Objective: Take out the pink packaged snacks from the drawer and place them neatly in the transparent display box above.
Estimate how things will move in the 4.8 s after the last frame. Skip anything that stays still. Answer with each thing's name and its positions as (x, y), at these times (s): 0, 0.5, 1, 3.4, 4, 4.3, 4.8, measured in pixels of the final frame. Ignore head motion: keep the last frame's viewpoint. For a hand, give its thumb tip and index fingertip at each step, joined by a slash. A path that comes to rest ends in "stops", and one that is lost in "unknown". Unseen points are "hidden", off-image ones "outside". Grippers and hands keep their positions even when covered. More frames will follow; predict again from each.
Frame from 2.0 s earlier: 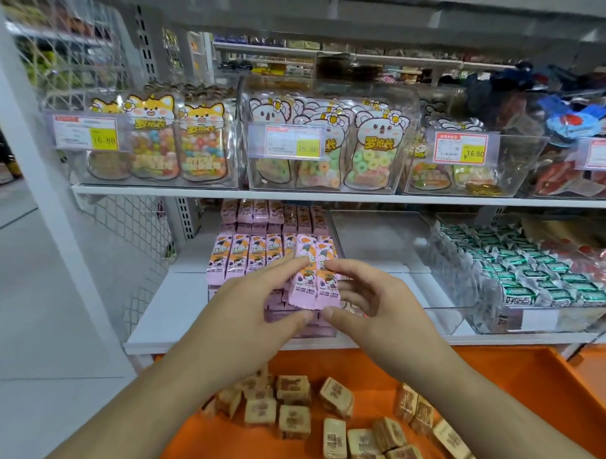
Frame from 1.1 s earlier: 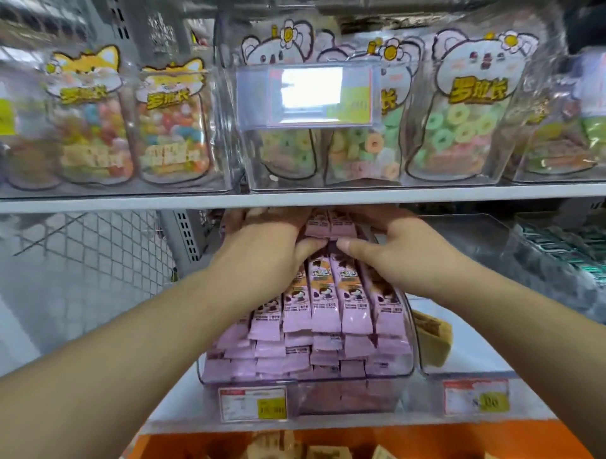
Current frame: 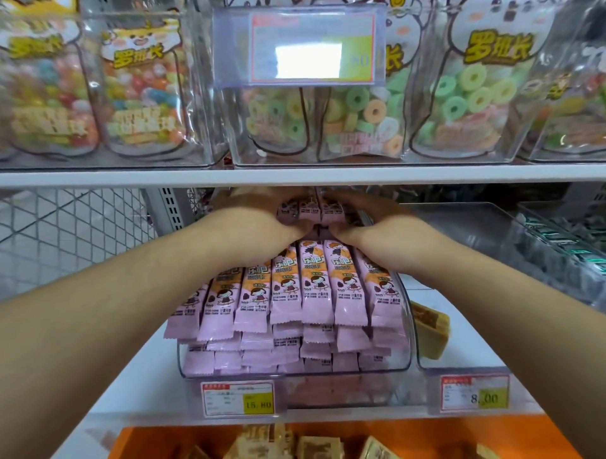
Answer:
left hand: (314, 217)/(321, 187) (307, 208)/(317, 184) (394, 307)/(389, 236) outside outside outside outside/(384, 441)
right hand: (331, 220)/(325, 184) (335, 221)/(327, 181) (403, 301)/(386, 227) outside outside outside outside/(474, 423)

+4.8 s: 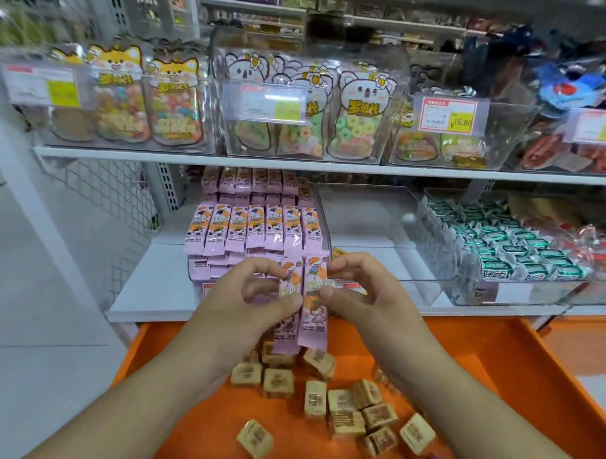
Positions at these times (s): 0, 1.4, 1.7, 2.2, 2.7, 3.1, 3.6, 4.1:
pink snack packet: (289, 305) (270, 210) (269, 210) (267, 213) (212, 213) (196, 208) stops
pink snack packet: (314, 301) (308, 185) stops
left hand: (304, 297)/(291, 274) (289, 232)/(277, 181) (286, 232)/(276, 179) (284, 233)/(270, 182) (227, 240)/(215, 189) (202, 222)/(195, 180) (200, 219)/(200, 190) (183, 231)/(170, 198)
right hand: (322, 289)/(329, 272) (312, 191)/(308, 178) (309, 188)/(306, 176) (309, 186)/(312, 173) (299, 233)/(297, 207) (212, 236)/(211, 202) (204, 234)/(203, 200) (218, 238)/(214, 200)

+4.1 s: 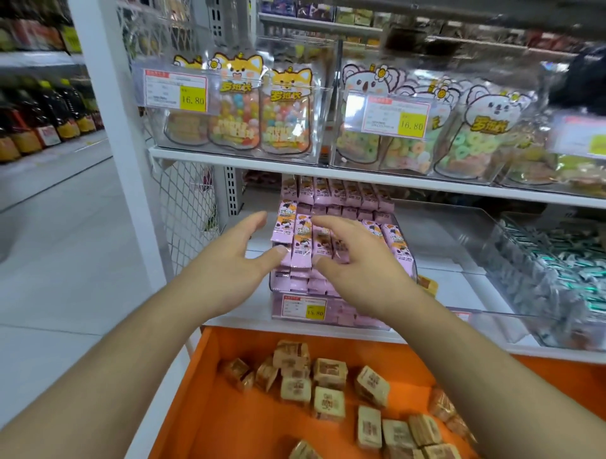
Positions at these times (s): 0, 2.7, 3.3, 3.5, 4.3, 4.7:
pink snack packet: hidden (254, 411) (384, 377) (393, 369) (386, 316) (358, 289)
pink snack packet: hidden (288, 453) (422, 380) (427, 375) (408, 321) (383, 293)
left hand: (283, 243)/(266, 207) (264, 420)/(259, 412) (397, 366)/(389, 345) (408, 356)/(397, 333) (405, 321)/(380, 284) (373, 342)/(377, 266)
right hand: (316, 253)/(312, 212) (310, 456)/(296, 429) (430, 342)/(430, 354) (424, 324)/(410, 331) (414, 322)/(418, 296) (378, 330)/(389, 268)

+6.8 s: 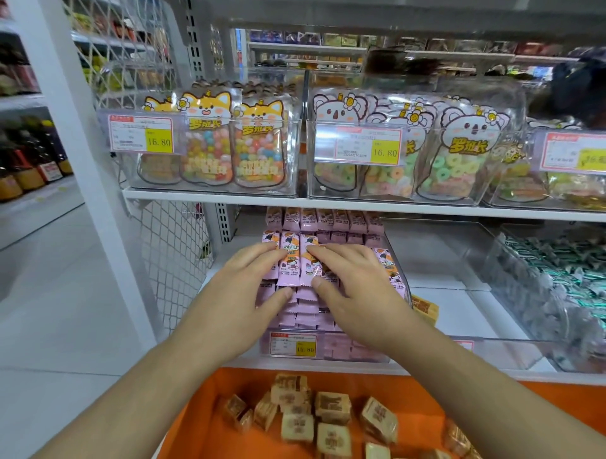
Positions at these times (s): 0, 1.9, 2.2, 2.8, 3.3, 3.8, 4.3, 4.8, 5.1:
pink snack packet: hidden outside outside outside outside (362, 391) (363, 374) (345, 362) (390, 418)
left hand: (291, 288)/(287, 245) outside outside outside (441, 457)/outside (375, 356)/(372, 366) (372, 356)/(366, 352) (362, 338)/(346, 338) (409, 396)/(397, 391)
right hand: (315, 274)/(310, 240) outside outside outside outside/(442, 426) (396, 413)/(390, 348) (398, 414)/(393, 344) (451, 381)/(441, 347) (427, 379)/(414, 350)

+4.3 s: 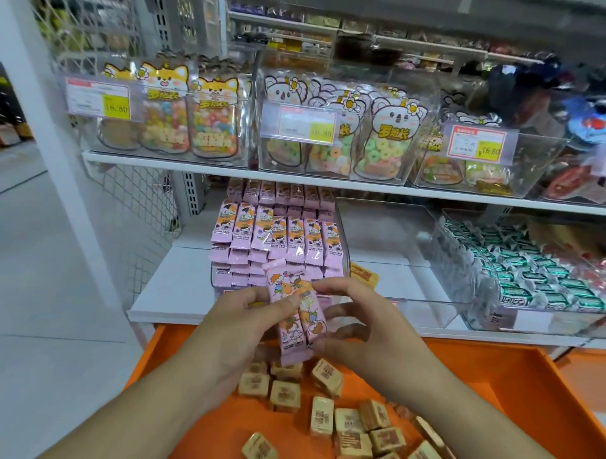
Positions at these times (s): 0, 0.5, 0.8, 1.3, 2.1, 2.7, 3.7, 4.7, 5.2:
pink snack packet: (287, 312) (269, 300) (300, 341) (290, 317) (295, 269) (281, 227) stops
pink snack packet: (309, 308) (338, 307) (331, 347) (314, 313) (320, 274) (302, 230) (299, 227) hidden hidden
left hand: (298, 301)/(297, 300) (289, 285)/(280, 288) (321, 329)/(316, 328) (308, 303)/(308, 310) (303, 310)/(301, 235) (287, 249)/(281, 223) (282, 250)/(276, 210) (144, 413)/(126, 375) (148, 412)/(124, 378)
right hand: (313, 343)/(313, 290) (358, 320)/(352, 293) (340, 319)/(333, 297) (311, 352)/(321, 296) (311, 307)/(316, 258) (296, 246)/(297, 213) (296, 248)/(302, 208) outside outside

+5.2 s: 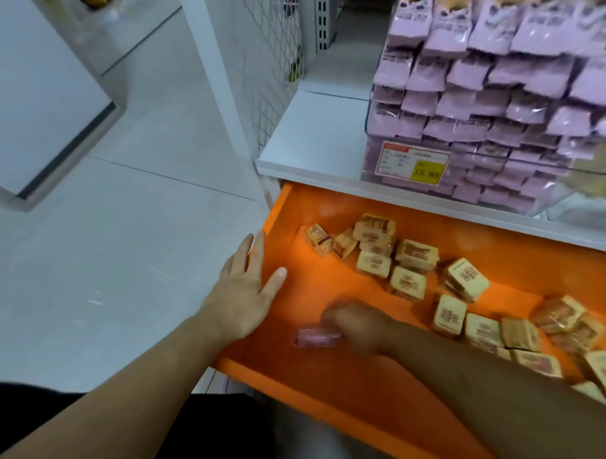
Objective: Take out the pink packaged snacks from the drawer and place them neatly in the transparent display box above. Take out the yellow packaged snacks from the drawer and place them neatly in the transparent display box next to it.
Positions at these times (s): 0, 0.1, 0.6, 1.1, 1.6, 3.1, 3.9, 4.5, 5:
pink snack packet: (317, 337) (331, 315) (537, 294) outside outside outside stops
yellow wrapped snack block: (417, 256) (417, 256) (417, 256) (417, 256) (417, 256) (417, 256) (417, 256) (452, 276) outside
yellow wrapped snack block: (466, 279) (466, 279) (466, 279) (466, 279) (466, 279) (466, 279) (466, 279) (491, 293) outside
left hand: (283, 267)/(259, 229) (293, 260)/(271, 220) (568, 314)/(545, 291) outside outside outside (439, 283)/(455, 242) (474, 287)/(461, 267) outside
right hand: (335, 338)/(328, 331) (348, 327)/(344, 313) outside outside outside outside (495, 315)/(489, 265) (510, 313)/(508, 285) outside

